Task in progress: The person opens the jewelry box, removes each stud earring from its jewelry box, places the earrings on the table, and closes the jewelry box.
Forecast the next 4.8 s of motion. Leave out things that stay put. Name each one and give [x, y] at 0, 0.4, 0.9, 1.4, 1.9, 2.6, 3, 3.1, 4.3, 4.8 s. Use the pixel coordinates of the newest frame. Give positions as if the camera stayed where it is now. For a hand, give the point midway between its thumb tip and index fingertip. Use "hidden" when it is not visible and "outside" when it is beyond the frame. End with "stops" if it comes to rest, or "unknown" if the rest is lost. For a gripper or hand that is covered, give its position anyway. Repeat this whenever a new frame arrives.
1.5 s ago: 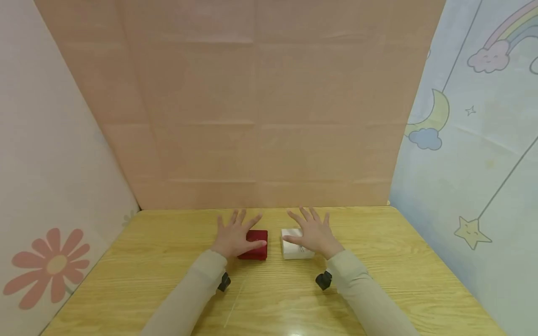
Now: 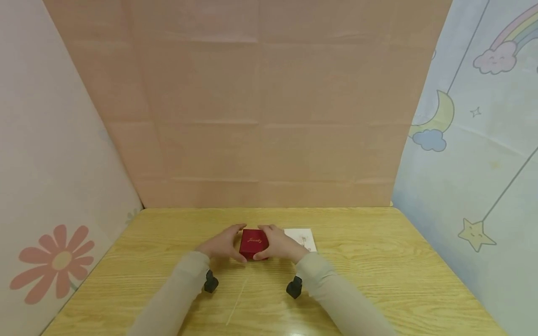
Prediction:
red jewelry box base with black insert: [251, 257] [253, 257] [254, 254] [265, 245] [271, 247] stops
red jewelry box lid with gold lettering: [254, 243] [253, 242] [255, 240] [267, 228] [274, 231] stops
left hand: [250, 245] [252, 246] [254, 244] [262, 231] [267, 236] stops
right hand: [258, 243] [259, 247] [260, 244] [273, 233] [279, 235] stops

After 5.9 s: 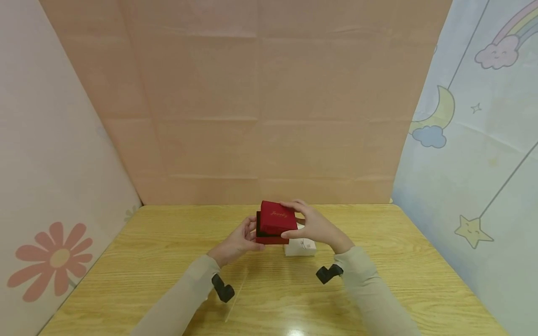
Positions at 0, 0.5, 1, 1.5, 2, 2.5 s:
red jewelry box lid with gold lettering: [278, 217] [309, 205] [332, 218] [333, 227] [332, 227] [336, 232]
right hand: [285, 221] [316, 209] [340, 221] [340, 232] [341, 233] [335, 215]

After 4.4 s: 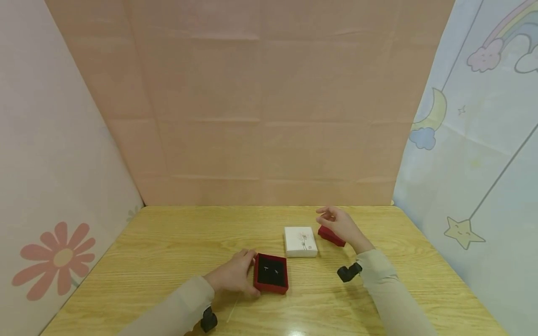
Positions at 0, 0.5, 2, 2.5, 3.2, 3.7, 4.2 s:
right hand: [322, 218] [323, 218] [322, 219] [320, 219] [295, 234] [278, 271] [277, 278]

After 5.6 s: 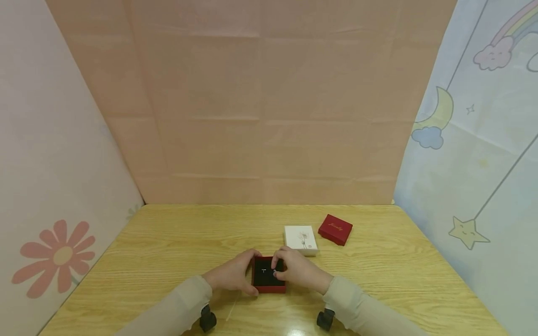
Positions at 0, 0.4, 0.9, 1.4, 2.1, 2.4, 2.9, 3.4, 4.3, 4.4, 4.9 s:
small silver stud earring: [274, 271] [277, 265] [291, 261] [293, 274] [292, 277] stops
right hand: [277, 276] [280, 270] [297, 267] [298, 277] [296, 281] [296, 282] [296, 282] [295, 268] [268, 274] stops

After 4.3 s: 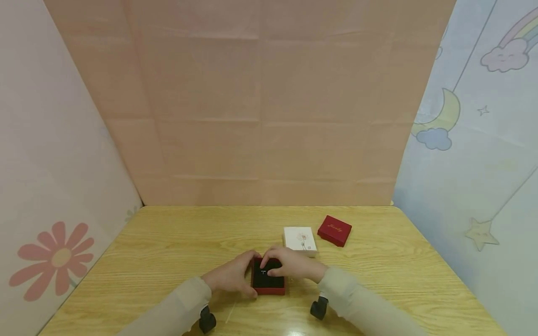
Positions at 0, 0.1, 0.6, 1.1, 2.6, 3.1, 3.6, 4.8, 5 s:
small silver stud earring: [263, 273] [263, 273] [264, 272] [263, 273] [289, 260] [294, 277] stops
right hand: [268, 276] [267, 276] [267, 278] [266, 277] [295, 264] [299, 281] stops

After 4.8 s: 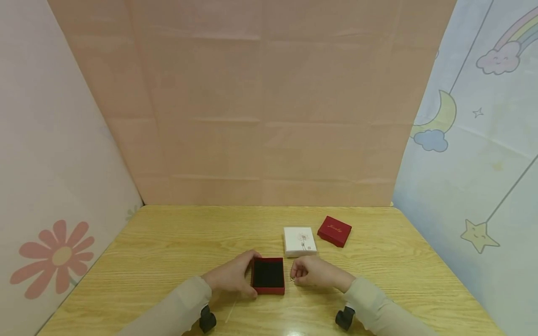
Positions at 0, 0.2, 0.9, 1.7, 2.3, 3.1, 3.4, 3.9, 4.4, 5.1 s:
red jewelry box base with black insert: [268, 276] [268, 276] [268, 276] [268, 275] [268, 275] [268, 261] [267, 243] [268, 244] stops
left hand: [264, 281] [264, 281] [264, 281] [264, 280] [264, 279] [260, 264] [260, 248] stops
right hand: [298, 284] [298, 284] [298, 282] [299, 265] [299, 267] [300, 268] [301, 268] [301, 268] [312, 249] [333, 226]

